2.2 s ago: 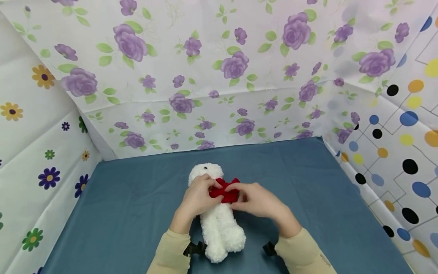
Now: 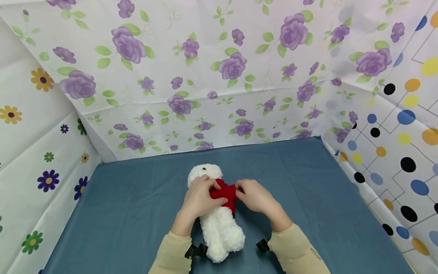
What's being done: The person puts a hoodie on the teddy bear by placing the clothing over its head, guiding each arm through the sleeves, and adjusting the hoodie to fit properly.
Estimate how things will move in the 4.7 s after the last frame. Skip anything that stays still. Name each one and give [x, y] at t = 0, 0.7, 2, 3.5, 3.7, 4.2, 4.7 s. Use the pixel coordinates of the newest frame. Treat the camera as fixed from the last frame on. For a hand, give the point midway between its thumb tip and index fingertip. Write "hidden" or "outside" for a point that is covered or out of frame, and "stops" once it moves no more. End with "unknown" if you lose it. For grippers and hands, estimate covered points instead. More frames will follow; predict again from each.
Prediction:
right hand: [232, 192] [235, 184] [244, 170] [232, 184] [234, 180] [242, 176] [234, 186]

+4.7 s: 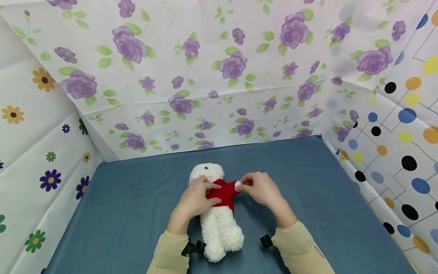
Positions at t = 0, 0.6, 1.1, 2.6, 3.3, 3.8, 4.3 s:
small red hoodie: [223, 193] [223, 192] [223, 192] [219, 191] [215, 190] stops
left hand: [218, 192] [218, 191] [218, 191] [201, 189] [202, 193] [203, 198] [200, 202]
right hand: [235, 185] [240, 183] [243, 177] [220, 192] [217, 193] stops

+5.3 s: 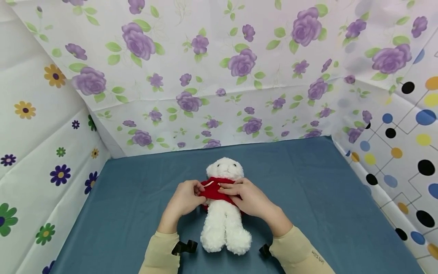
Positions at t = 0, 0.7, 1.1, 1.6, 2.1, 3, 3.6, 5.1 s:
left hand: [204, 194] [200, 194] [201, 191] [193, 189] [196, 188] [197, 188] [198, 184] [200, 183]

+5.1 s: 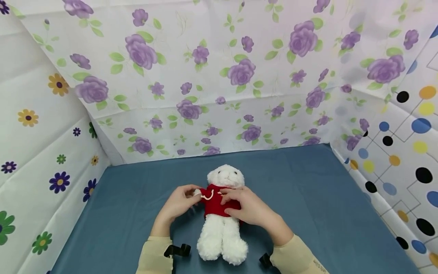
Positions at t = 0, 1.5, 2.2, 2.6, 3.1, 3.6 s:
left hand: [199, 191] [199, 186] [208, 210] [207, 219] [202, 221] unknown
right hand: [221, 206] [223, 205] [230, 211] [227, 222] [230, 214] unknown

